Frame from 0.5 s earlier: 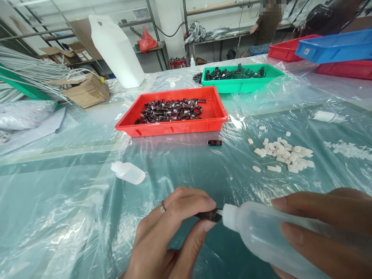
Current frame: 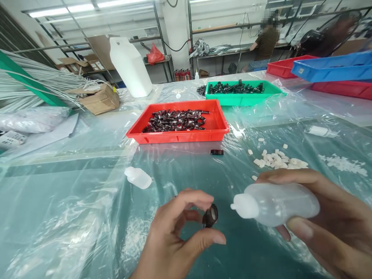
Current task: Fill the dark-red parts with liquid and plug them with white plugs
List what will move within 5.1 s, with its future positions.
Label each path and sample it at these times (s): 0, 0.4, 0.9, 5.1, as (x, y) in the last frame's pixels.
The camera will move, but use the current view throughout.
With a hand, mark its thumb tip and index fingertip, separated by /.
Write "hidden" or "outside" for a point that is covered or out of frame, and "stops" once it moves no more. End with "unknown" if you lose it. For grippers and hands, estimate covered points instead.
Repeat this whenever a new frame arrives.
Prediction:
translucent squeeze bottle: (276, 205) (270, 206) (263, 211) (278, 198)
dark-red plastic part: (210, 215) (199, 205) (207, 213) (208, 205)
left hand: (225, 228)/(216, 206) (205, 208)/(217, 206) (205, 212)/(213, 208) (201, 215)/(210, 209)
right hand: (277, 212)/(270, 186) (271, 215)/(263, 190) (247, 211)/(248, 180) (293, 210)/(261, 189)

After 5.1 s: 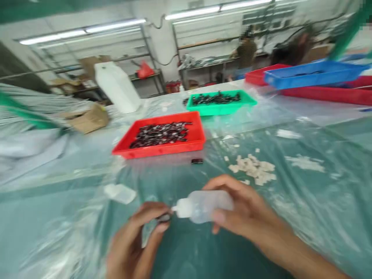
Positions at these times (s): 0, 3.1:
dark-red plastic part: (163, 217) (164, 234)
left hand: (158, 226)/(163, 221) (163, 238)/(166, 228)

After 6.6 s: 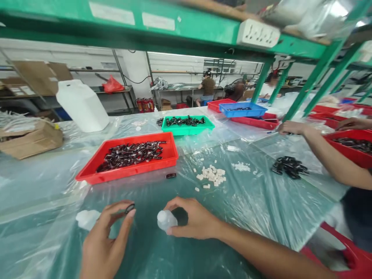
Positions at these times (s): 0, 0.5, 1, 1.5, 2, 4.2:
dark-red plastic part: (129, 208) (126, 211) (123, 219) (113, 225) (117, 241) (133, 223)
small white plug: hidden hidden (190, 181) (182, 183) (121, 234) (135, 217)
left hand: (133, 213)/(129, 207) (131, 214)/(127, 208) (124, 222)/(129, 217) (116, 228)/(120, 222) (126, 237)/(128, 233) (139, 226)/(137, 212)
right hand: (163, 235)/(163, 214) (192, 191)/(193, 186) (188, 182)/(185, 180) (180, 181)/(181, 181) (130, 233)/(116, 237) (249, 172)/(250, 168)

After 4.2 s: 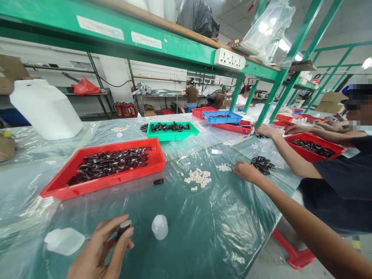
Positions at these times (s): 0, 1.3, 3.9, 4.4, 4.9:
dark-red plastic part: (123, 230) (122, 259) hidden (103, 243) (99, 243)
left hand: (130, 232)/(127, 219) (132, 254)/(134, 251) (111, 220)/(93, 259) (124, 226)/(118, 241) (121, 228)/(122, 233)
right hand: (231, 172)/(232, 168) (133, 253)/(139, 252) (199, 181)/(200, 178) (169, 203)/(170, 199) (125, 224)/(115, 234)

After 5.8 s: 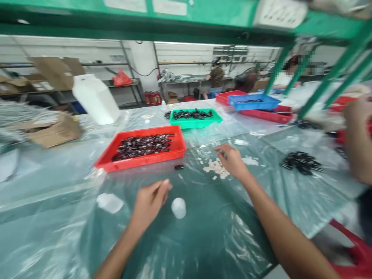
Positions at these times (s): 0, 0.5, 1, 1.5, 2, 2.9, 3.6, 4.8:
translucent squeeze bottle: (178, 208) (178, 208) (178, 208) (178, 208) (178, 208) (186, 196) (194, 199) (202, 205)
dark-red plastic part: (179, 167) (179, 167) (179, 167) (179, 167) (157, 188) (159, 199) (164, 202) (170, 206)
right hand: (213, 154)/(214, 151) (218, 156)/(219, 152) (276, 172)/(279, 168) (180, 171)/(180, 165) (155, 192)/(156, 186) (181, 203)/(174, 191) (188, 198)/(179, 188) (192, 206)/(183, 192)

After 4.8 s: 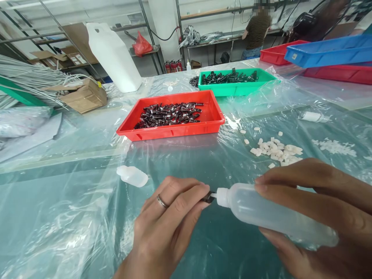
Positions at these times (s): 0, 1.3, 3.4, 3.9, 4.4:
translucent squeeze bottle: (273, 213) (280, 221) (294, 204) (268, 186) (260, 200)
dark-red plastic part: (208, 198) (213, 200) (209, 201) (191, 191) (203, 201)
left hand: (197, 197)/(208, 192) (200, 201)/(214, 196) (200, 205)/(210, 196) (195, 190)/(209, 182) (196, 201)/(210, 195)
right hand: (269, 221)/(259, 194) (279, 236)/(267, 206) (256, 212)/(256, 181) (275, 194)/(266, 171) (268, 213)/(265, 182)

